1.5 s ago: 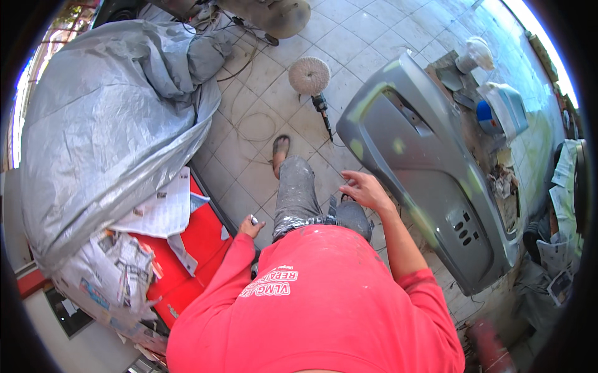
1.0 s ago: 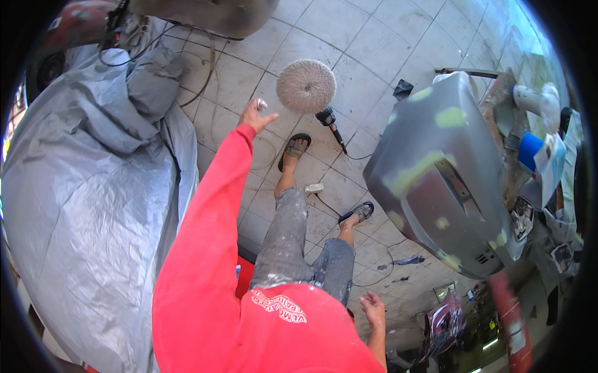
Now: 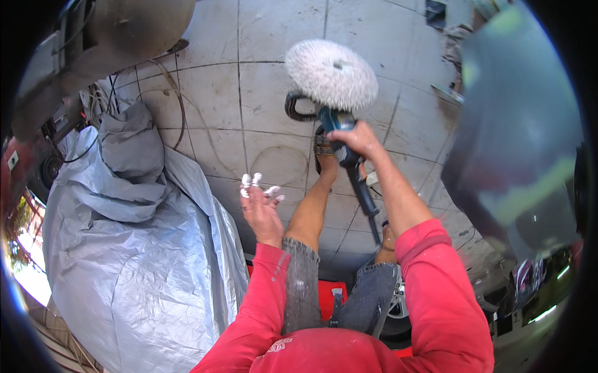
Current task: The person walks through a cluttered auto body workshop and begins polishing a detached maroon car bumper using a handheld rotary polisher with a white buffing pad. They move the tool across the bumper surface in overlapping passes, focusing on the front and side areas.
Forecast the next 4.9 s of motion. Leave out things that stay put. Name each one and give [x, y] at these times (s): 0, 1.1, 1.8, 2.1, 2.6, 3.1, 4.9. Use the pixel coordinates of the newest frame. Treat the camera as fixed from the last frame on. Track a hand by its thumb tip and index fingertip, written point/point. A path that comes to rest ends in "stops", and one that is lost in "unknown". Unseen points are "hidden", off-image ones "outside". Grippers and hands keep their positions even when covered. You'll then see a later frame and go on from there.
blue rotary polisher with white buffing pad: [335, 112] outside [502, 357] [512, 353] [519, 333] [527, 318] [534, 288]
right hand: [332, 137]/[344, 136] outside/[438, 365] [487, 355]/[495, 346] [500, 345]/[506, 331] [512, 320]/[512, 316] [506, 315]/[506, 310] [518, 288]/[517, 284]

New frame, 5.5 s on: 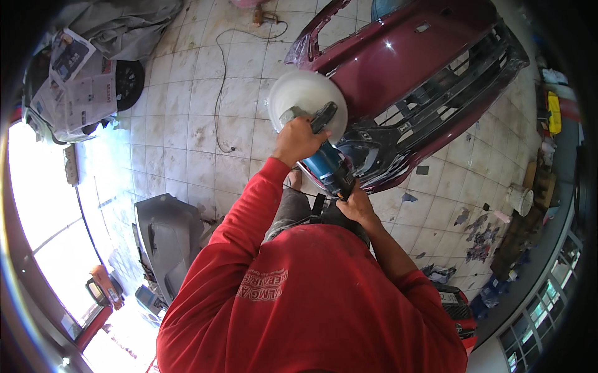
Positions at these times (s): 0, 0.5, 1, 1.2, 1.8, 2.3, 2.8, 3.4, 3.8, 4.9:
blue rotary polisher with white buffing pad: [316, 149] [315, 164] [312, 167] [311, 170] [313, 167] [275, 146] [209, 172] [261, 213] [283, 201] [292, 180]
left hand: [327, 135]/[310, 128] [330, 153]/[316, 135] [313, 159]/[308, 147] [316, 158]/[307, 144] [308, 148]/[299, 147] [252, 137]/[242, 130] [175, 177]/[172, 182] [244, 210]/[243, 213] [268, 197]/[266, 196] [276, 170]/[276, 173]
right hand: [338, 199]/[350, 182] [337, 213]/[344, 192] [341, 211]/[345, 191] [342, 214]/[346, 195] [355, 209]/[359, 189] [363, 177]/[350, 195] [377, 230]/[363, 248] [460, 222]/[462, 223] [323, 229]/[334, 194] [343, 191]/[347, 178]

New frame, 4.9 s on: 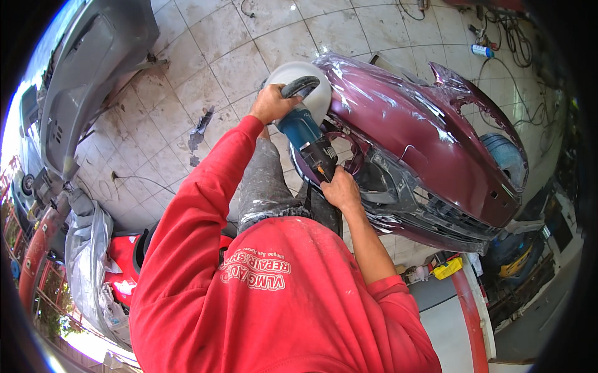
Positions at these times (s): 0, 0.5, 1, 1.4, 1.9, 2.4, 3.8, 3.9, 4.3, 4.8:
blue rotary polisher with white buffing pad: [299, 123] [361, 177] [298, 128] [365, 185] [311, 139] [383, 198] [376, 164] [346, 137] [319, 99] [392, 173]
left hand: [301, 101]/[292, 98] [362, 187]/[368, 156] [292, 114]/[286, 111] [375, 196]/[361, 176] [308, 129]/[302, 125] [403, 215]/[389, 198] [401, 143]/[391, 125] [358, 97]/[349, 89] [320, 58]/[312, 59] [410, 151]/[401, 139]
right hand: [328, 184]/[338, 175] [365, 251]/[374, 240] [331, 189]/[340, 179] [364, 254]/[372, 247] [340, 203]/[349, 196] [361, 246]/[369, 241] [363, 241]/[365, 245] [347, 219]/[353, 223] [330, 176]/[337, 176] [375, 258]/[383, 257]

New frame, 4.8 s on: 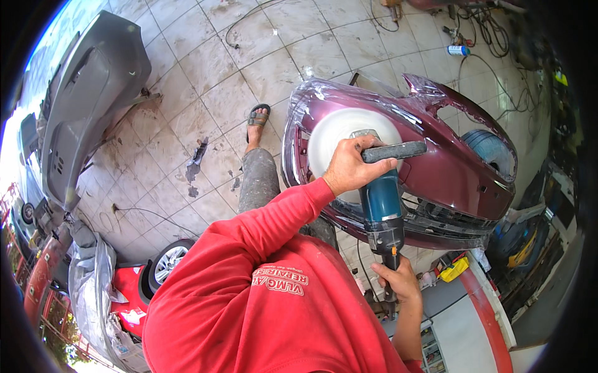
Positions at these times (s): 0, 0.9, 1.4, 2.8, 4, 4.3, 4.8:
blue rotary polisher with white buffing pad: [377, 184] [384, 182] [373, 172] [340, 148] [395, 184] [333, 142] [381, 177]
left hand: [389, 161]/[381, 151] [405, 171]/[397, 159] [394, 155]/[380, 141] [348, 122]/[339, 112] [419, 179]/[410, 161] [338, 115]/[332, 111] [399, 168]/[392, 156]
right hand: [371, 264]/[380, 262] [365, 255]/[371, 251] [358, 244]/[362, 240] [340, 221]/[347, 222] [368, 249]/[370, 251] [334, 211]/[341, 208] [365, 245]/[370, 243]

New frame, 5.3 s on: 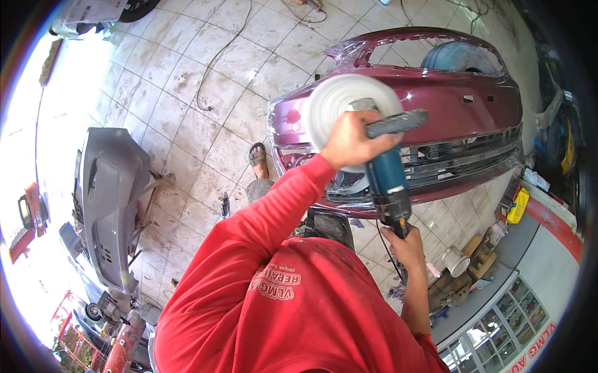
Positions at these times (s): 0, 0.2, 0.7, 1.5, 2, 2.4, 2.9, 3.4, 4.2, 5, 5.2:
blue rotary polisher with white buffing pad: [378, 159] [321, 147] [292, 148] [361, 149] [265, 143] [254, 144] [252, 136] [263, 140] [280, 153] [267, 166] [266, 168]
left hand: [392, 140]/[383, 131] [313, 126]/[311, 122] [271, 125]/[272, 128] [367, 131]/[357, 125] [248, 127]/[250, 131] [237, 130]/[241, 134] [239, 120]/[242, 124] [247, 124]/[249, 127] [266, 134]/[268, 134] [247, 159]/[249, 162] [244, 163]/[246, 167]
right hand: [383, 230]/[387, 233] [349, 216]/[358, 214] [327, 204]/[338, 200] [377, 225]/[384, 227] [293, 194]/[311, 190] [276, 183]/[294, 180] [271, 183]/[285, 183] [290, 195]/[304, 189] [318, 218]/[326, 218] [303, 208]/[313, 198] [304, 209]/[313, 199]

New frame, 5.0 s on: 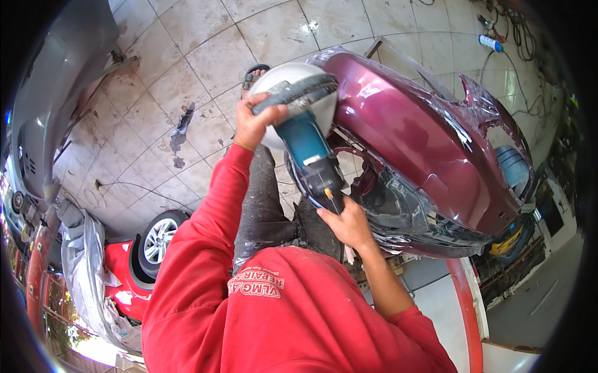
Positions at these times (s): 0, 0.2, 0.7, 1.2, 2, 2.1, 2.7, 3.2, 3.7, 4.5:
blue rotary polisher with white buffing pad: [302, 133] [298, 134] [381, 222] [319, 170] [367, 174] [356, 150] [436, 220] [377, 157] [450, 243] [438, 239]
left hand: [282, 111]/[279, 113] [274, 113]/[272, 117] [382, 248]/[371, 236] [313, 166]/[305, 160] [377, 159]/[370, 148] [357, 111]/[350, 108] [453, 241]/[449, 222] [379, 140]/[368, 131] [468, 261]/[468, 249] [446, 264]/[446, 256]
right hand: [322, 211]/[333, 199] [321, 211]/[332, 199] [356, 276]/[363, 269] [324, 237]/[332, 223] [372, 181]/[349, 176] [363, 150]/[339, 154] [428, 236]/[415, 216] [382, 167]/[357, 159] [442, 250]/[426, 227] [419, 254]/[407, 222]

